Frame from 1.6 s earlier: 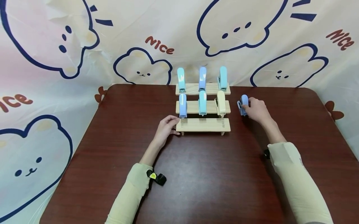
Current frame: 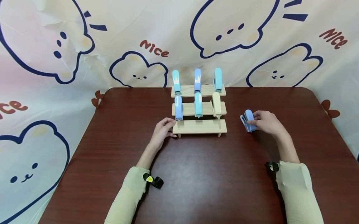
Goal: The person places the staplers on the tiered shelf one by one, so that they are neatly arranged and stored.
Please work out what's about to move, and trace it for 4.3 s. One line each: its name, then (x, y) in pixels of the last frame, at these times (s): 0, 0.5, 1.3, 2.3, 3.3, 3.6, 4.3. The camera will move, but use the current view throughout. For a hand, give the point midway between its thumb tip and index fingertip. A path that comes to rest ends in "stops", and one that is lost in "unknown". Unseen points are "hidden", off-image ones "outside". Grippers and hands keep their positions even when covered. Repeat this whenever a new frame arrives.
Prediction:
blue stapler: (248, 121) (246, 120) (238, 120) (223, 130) (229, 126) (228, 124) (226, 123)
right hand: (246, 119) (246, 118) (238, 113) (220, 124) (227, 122) (226, 120) (224, 120)

